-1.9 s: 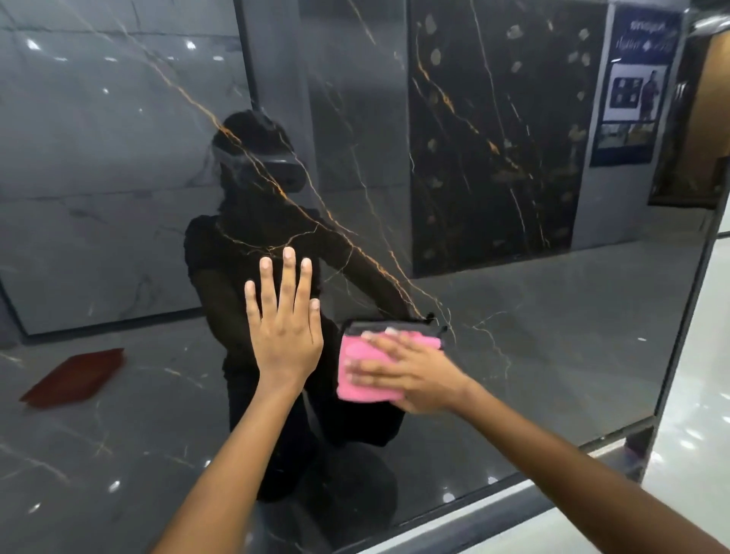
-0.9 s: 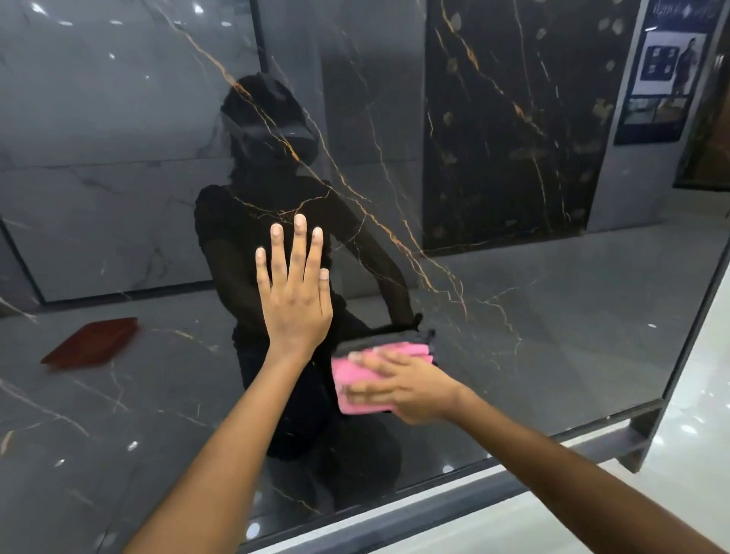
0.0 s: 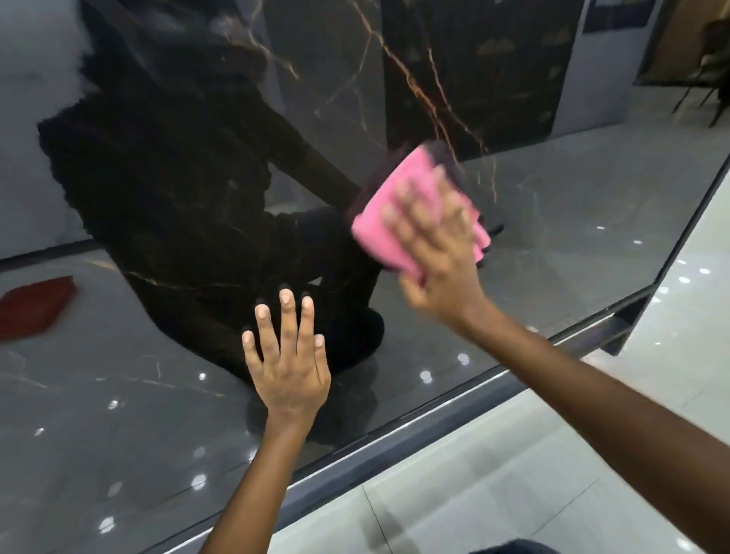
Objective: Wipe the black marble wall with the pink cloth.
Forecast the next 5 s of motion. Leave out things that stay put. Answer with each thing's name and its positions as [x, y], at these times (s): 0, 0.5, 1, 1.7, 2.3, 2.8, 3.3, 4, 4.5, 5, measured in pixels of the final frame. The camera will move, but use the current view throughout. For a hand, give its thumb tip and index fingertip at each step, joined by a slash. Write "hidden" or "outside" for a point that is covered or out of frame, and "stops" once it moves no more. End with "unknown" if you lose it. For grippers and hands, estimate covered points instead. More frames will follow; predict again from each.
pink cloth: [419, 215] [379, 338] [474, 296] [420, 370] [430, 375] [421, 398] [438, 344] [593, 172] [662, 50] outside
left hand: [313, 332]/[297, 294] [321, 341]/[299, 290] [361, 333]/[350, 294] [359, 345]/[356, 311] [357, 344]/[355, 311] [358, 345]/[357, 314] [370, 333]/[365, 302] [412, 216]/[386, 178] [442, 43]/outside [446, 29]/outside
right hand: [407, 258]/[387, 202] [379, 367]/[340, 351] [443, 323]/[469, 277] [418, 368]/[404, 342] [434, 368]/[474, 335] [416, 395]/[449, 384] [426, 344]/[462, 310] [578, 175]/[624, 129] [629, 57]/outside outside

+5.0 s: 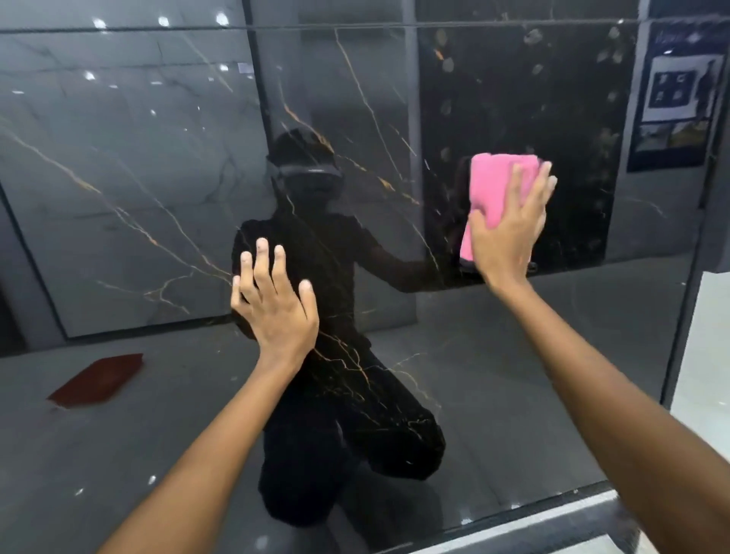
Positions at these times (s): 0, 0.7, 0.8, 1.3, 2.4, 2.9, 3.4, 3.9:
pink cloth: [500, 208] [349, 178] [355, 183] [349, 116] [475, 102] [424, 227] [479, 297] [415, 370]
left hand: [297, 279]/[275, 245] [245, 171]/[206, 122] [244, 170]/[206, 121] [246, 172]/[209, 122] [300, 184]/[272, 138] [299, 189]/[275, 142] [322, 315]/[301, 279] [320, 333]/[305, 297]
right hand: [475, 215]/[518, 167] [344, 223]/[332, 164] [354, 221]/[328, 164] [369, 146]/[370, 63] [462, 130]/[467, 62] [435, 226]/[406, 187] [469, 313]/[445, 281] [426, 362]/[383, 349]

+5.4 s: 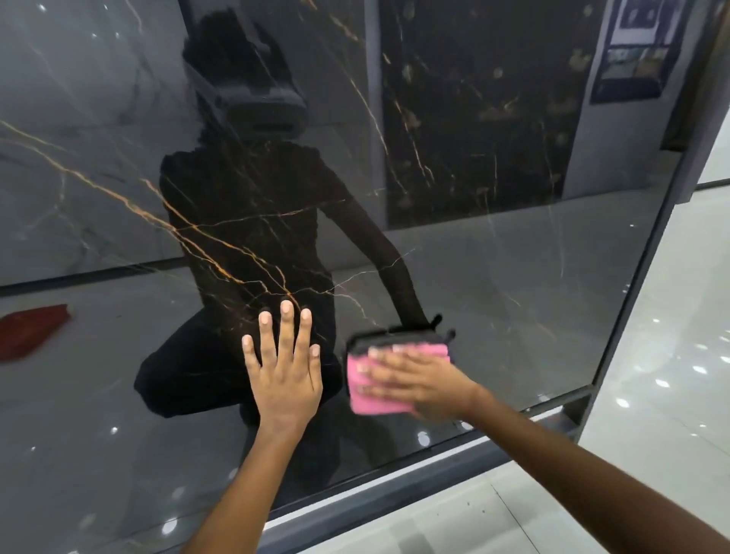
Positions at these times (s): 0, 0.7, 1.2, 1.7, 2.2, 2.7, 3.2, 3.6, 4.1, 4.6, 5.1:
pink cloth: [397, 374] [415, 390] [474, 361] [440, 407] [483, 400] [504, 402] [507, 350] [541, 198] [513, 123] [553, 34] outside
left hand: [309, 344]/[294, 308] [324, 376]/[305, 342] [325, 378]/[306, 347] [328, 383]/[309, 355] [338, 395]/[323, 365] [337, 394]/[324, 366] [337, 393]/[329, 358] [324, 152]/[316, 84] [324, 162]/[311, 95] outside outside
right hand: [398, 381]/[354, 370] [416, 384]/[382, 378] [444, 360]/[479, 325] [401, 420]/[439, 388] [471, 389]/[503, 397] [488, 396]/[520, 396] [493, 348]/[525, 330] [529, 191]/[576, 151] [517, 137]/[554, 67] [531, 60]/outside [549, 25]/outside

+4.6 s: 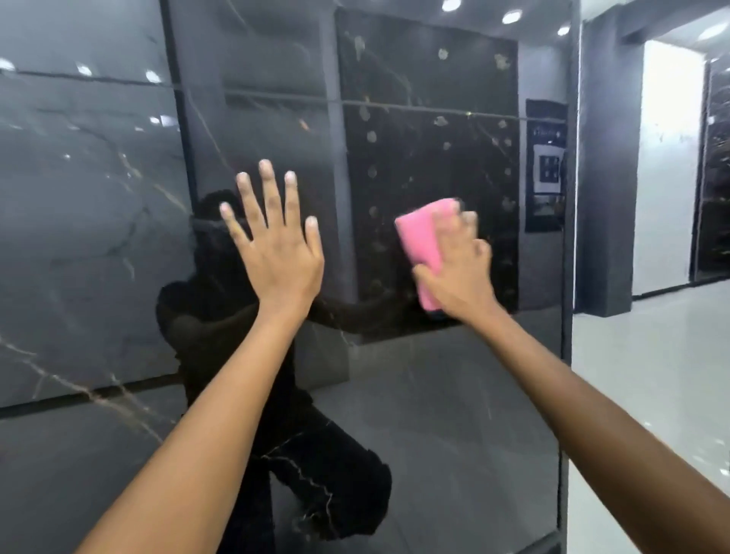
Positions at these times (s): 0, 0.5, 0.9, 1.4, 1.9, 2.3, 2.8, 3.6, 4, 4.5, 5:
pink cloth: [435, 249] [419, 227] [376, 191] [391, 167] [449, 185] [555, 162] [543, 177] [542, 228] [480, 321] [445, 330] [440, 337]
left hand: [306, 217]/[281, 172] [302, 221]/[277, 176] [303, 224]/[278, 180] [355, 210]/[328, 174] [389, 215]/[368, 174] [389, 216]/[369, 175] [388, 218]/[369, 177] [387, 221]/[368, 181] [376, 269]/[356, 229] [371, 289]/[354, 251] [385, 294]/[357, 258]
right hand: [422, 265]/[443, 210] [430, 245]/[439, 190] [385, 215]/[378, 155] [386, 204]/[371, 148] [444, 212]/[445, 163] [527, 158]/[559, 133] [526, 177]/[559, 147] [528, 231]/[544, 190] [473, 345]/[454, 305] [446, 344]/[418, 321] [440, 354]/[407, 334]

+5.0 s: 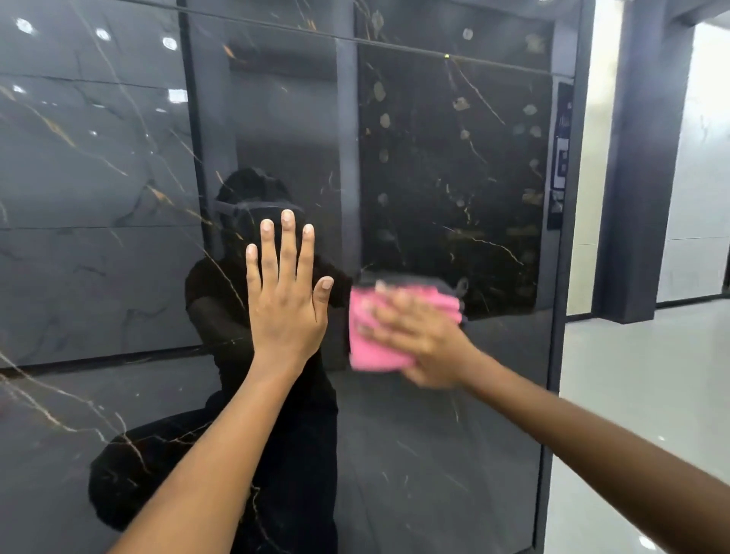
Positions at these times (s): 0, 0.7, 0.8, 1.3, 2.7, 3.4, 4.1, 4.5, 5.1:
pink cloth: [399, 324] [457, 351] [500, 239] [526, 347] [382, 434] [475, 479] [496, 466] outside outside
left hand: [325, 267]/[299, 223] [326, 334]/[305, 294] [328, 340]/[304, 300] [330, 344]/[306, 306] [332, 390]/[315, 347] [357, 460]/[347, 423] [357, 460]/[348, 425] [366, 519]/[357, 474] [360, 519]/[350, 485]
right hand: [400, 343]/[359, 318] [459, 350]/[430, 314] [495, 264]/[487, 213] [511, 341]/[532, 294] [384, 473]/[348, 446] [458, 501]/[467, 449] [463, 461]/[498, 427] outside/[432, 538] [418, 553]/[460, 539]

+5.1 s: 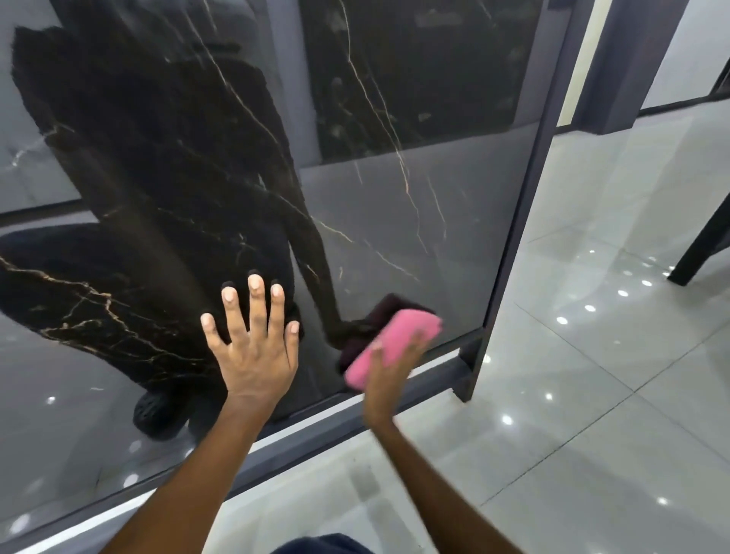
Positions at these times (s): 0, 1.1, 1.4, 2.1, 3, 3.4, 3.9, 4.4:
pink cloth: [392, 347] [377, 266] [327, 285] [406, 302] [382, 355] [356, 374] [332, 394] [274, 460]
left hand: [288, 319]/[265, 282] [75, 317]/[14, 281] [77, 325]/[5, 284] [164, 398]/[132, 365] [169, 401]/[126, 375] [171, 402]/[126, 379] [170, 397]/[128, 371] [120, 469]/[139, 442]
right hand: [363, 343]/[410, 326] [345, 279]/[386, 230] [323, 281]/[342, 230] [388, 321]/[414, 270] [359, 350]/[401, 352] [351, 360]/[393, 354] [324, 380]/[362, 383] [260, 438]/[286, 438]

